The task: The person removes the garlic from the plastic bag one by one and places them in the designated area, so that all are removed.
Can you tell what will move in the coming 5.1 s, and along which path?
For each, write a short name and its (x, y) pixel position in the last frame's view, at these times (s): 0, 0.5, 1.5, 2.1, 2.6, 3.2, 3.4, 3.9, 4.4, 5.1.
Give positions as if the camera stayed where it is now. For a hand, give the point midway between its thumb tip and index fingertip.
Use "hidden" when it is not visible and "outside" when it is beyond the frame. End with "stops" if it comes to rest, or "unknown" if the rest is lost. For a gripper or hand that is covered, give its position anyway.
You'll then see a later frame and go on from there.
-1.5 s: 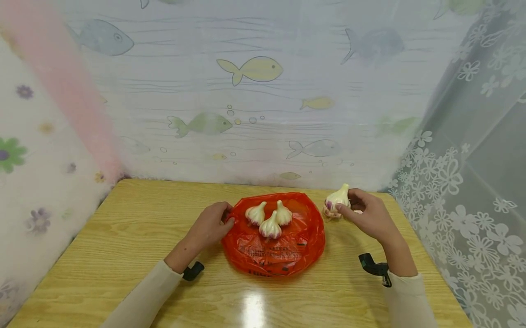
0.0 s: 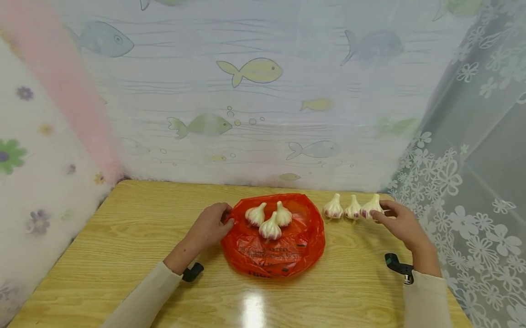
right hand: (369, 208) (378, 209) (378, 212) (381, 207) (383, 200) (367, 193) (360, 193) (334, 197) (312, 203) (285, 218)

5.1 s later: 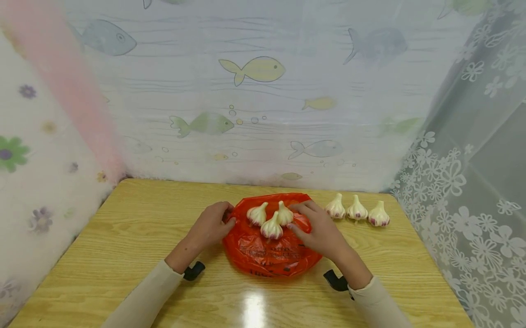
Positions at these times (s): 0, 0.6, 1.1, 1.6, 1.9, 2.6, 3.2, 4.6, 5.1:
white garlic bulb: (272, 228) (272, 228) (272, 231) (274, 239) (275, 240) (278, 233) (292, 221) (332, 216) (338, 221)
right hand: (286, 218) (273, 229) (268, 235) (266, 241) (266, 241) (272, 234) (285, 222) (325, 216) (331, 222)

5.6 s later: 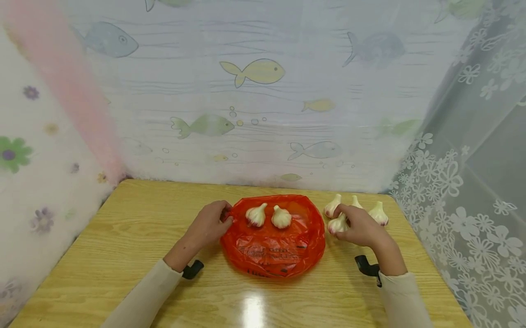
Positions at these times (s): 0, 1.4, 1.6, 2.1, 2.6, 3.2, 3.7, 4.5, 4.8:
right hand: (331, 227) (330, 226) (334, 222) (321, 208) (299, 212) (289, 214) (281, 213) (276, 220) (276, 223)

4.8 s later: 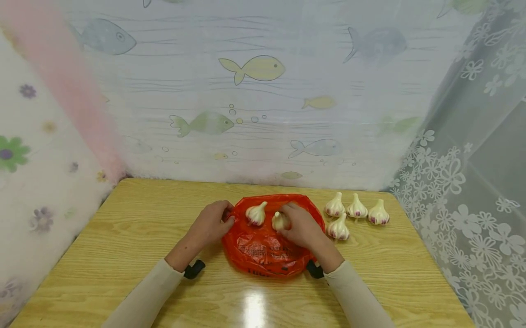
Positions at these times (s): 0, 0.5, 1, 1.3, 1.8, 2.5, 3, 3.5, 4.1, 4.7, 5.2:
white garlic bulb: (281, 221) (281, 221) (286, 216) (291, 214) (308, 207) (329, 205) (342, 204) (353, 207) (361, 216) (361, 229) (361, 230)
right hand: (276, 222) (277, 222) (281, 216) (287, 213) (304, 207) (324, 204) (336, 203) (347, 207) (357, 214) (357, 229) (357, 225)

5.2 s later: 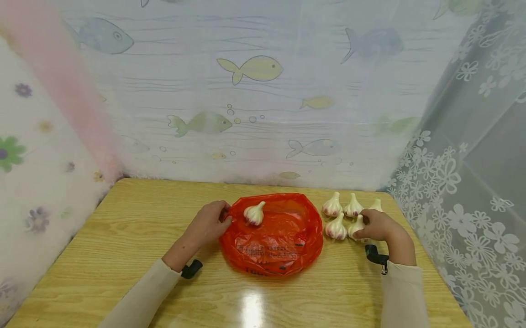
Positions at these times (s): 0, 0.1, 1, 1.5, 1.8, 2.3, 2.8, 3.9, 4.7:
right hand: (354, 224) (354, 225) (353, 210) (336, 201) (321, 198) (295, 196) (274, 197) (258, 211) (251, 219)

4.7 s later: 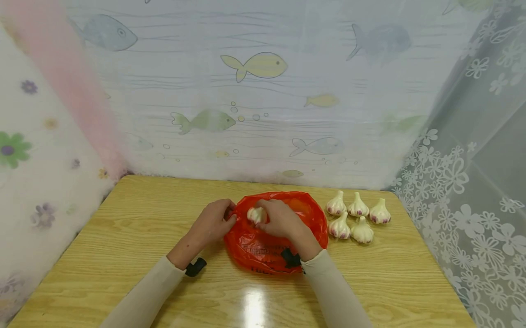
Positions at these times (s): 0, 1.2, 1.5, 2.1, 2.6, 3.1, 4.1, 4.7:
white garlic bulb: (256, 215) (257, 219) (259, 216) (262, 211) (266, 209) (279, 211) (336, 201) (358, 204)
right hand: (254, 217) (251, 221) (252, 219) (254, 215) (258, 213) (270, 214) (327, 201) (351, 203)

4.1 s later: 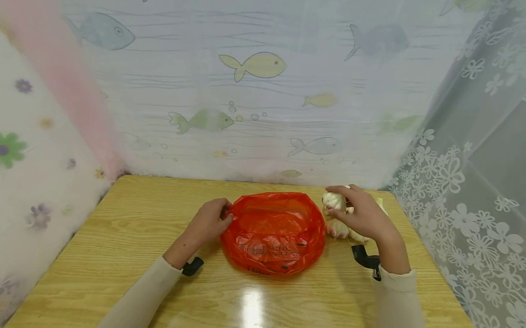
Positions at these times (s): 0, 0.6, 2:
white garlic bulb: (334, 200) (356, 203) (385, 224)
right hand: (326, 201) (349, 203) (377, 223)

